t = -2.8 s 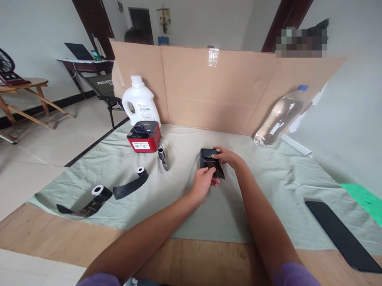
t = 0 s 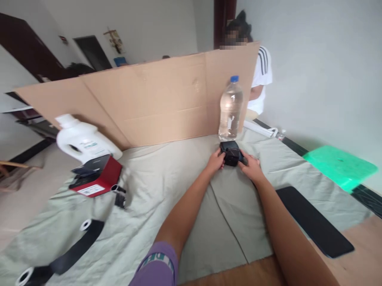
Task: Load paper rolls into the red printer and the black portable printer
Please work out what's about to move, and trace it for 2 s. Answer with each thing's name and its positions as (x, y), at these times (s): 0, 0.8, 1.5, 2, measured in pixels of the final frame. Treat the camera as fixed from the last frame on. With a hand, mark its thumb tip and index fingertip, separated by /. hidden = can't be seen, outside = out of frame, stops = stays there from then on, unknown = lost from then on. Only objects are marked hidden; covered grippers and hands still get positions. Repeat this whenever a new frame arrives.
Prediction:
right hand: (238, 162)/(238, 150) (221, 157)/(240, 143) stops

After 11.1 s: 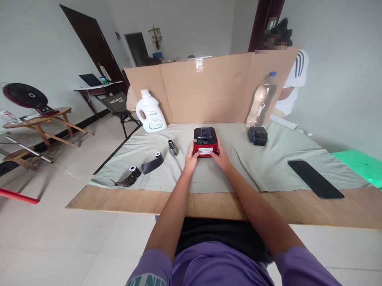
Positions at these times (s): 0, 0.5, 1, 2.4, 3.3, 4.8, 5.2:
red printer with black lid: (205, 141) (206, 142) (202, 135) (205, 133) (205, 133) (201, 130) (202, 128)
small white paper roll with gray tail: hidden hidden hidden hidden hidden (201, 122) (164, 142)
left hand: (199, 152)/(194, 140) (197, 149)/(194, 140) (192, 134)/(195, 131) (194, 137)/(197, 136) (193, 134)/(197, 135) (192, 135)/(196, 132) (194, 138)/(197, 134)
right hand: (210, 152)/(217, 137) (210, 152)/(217, 137) (204, 142)/(208, 128) (206, 141)/(214, 129) (205, 141)/(215, 128) (199, 123)/(196, 120) (167, 140)/(161, 141)

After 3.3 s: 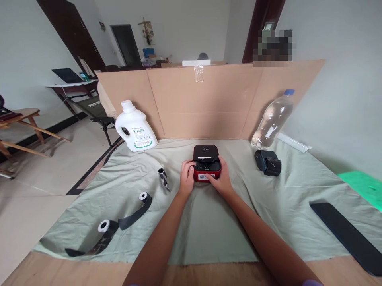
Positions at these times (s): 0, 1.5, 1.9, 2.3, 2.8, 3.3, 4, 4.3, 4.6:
thick black paper roll with long tail: (107, 228) (107, 228) (107, 228) (107, 228) (103, 225) (179, 153) (208, 158) (207, 160) (206, 160)
small white paper roll with gray tail: hidden (201, 148) (152, 178) stops
left hand: (191, 166)/(196, 165) (190, 169)/(195, 163) (193, 169)/(196, 163) (191, 167)/(195, 163) (190, 169)/(195, 163) (193, 167)/(196, 163) (191, 167)/(195, 162) (196, 170)/(199, 167) (199, 173)/(204, 170)
right hand: (207, 173)/(219, 156) (200, 151)/(195, 147) (156, 178)/(147, 178) (154, 178)/(138, 180) (102, 229)/(94, 231) (180, 155)/(176, 148) (206, 156)/(201, 154) (205, 157)/(198, 154) (202, 158)/(198, 155)

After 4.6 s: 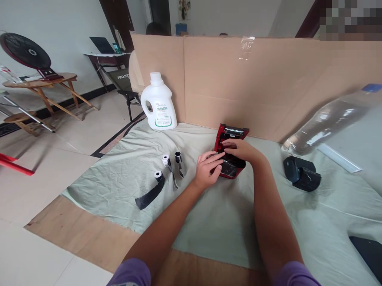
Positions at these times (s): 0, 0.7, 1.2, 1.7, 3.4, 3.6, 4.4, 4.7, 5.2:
black portable printer: (301, 172) (301, 172) (301, 172) (301, 172) (301, 172) (301, 172) (294, 173) (236, 166) (230, 170)
red printer with black lid: (230, 155) (229, 155) (228, 156) (228, 156) (163, 135) stops
left hand: (221, 165)/(226, 163) (224, 174)/(228, 171) (216, 160)/(215, 165) (212, 156)/(212, 164) (154, 132)/(158, 126) (151, 130)/(149, 125) (245, 267)/(262, 244) (252, 272)/(264, 243) (253, 281)/(263, 247)
right hand: (226, 150)/(222, 146) (242, 151)/(243, 143) (241, 154)/(240, 144) (241, 156)/(239, 144) (166, 140)/(169, 133) (171, 142)/(174, 133) (282, 167)/(295, 161) (227, 163)/(237, 156) (226, 158)/(237, 151)

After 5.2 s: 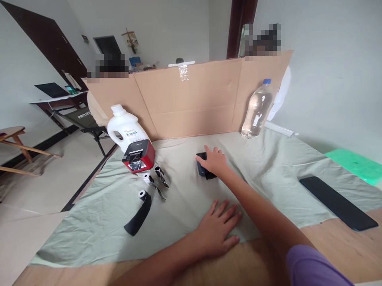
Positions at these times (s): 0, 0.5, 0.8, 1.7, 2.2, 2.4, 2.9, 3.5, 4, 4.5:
left hand: (242, 245)/(244, 215) (198, 159)/(196, 156) (198, 162)/(198, 157) (197, 163)/(197, 157) (198, 161)/(196, 158) (199, 161)/(196, 158) (197, 162)/(195, 158) (200, 154)/(198, 155) (197, 146)/(199, 147) (197, 155)/(197, 151)
right hand: (198, 156)/(207, 148) (215, 156)/(211, 154) (215, 156)/(211, 154) (216, 156)/(212, 154) (215, 156)/(212, 155) (215, 156)/(212, 154) (215, 156)/(212, 155) (215, 156)/(211, 155) (215, 156)/(211, 155) (210, 152)/(208, 150)

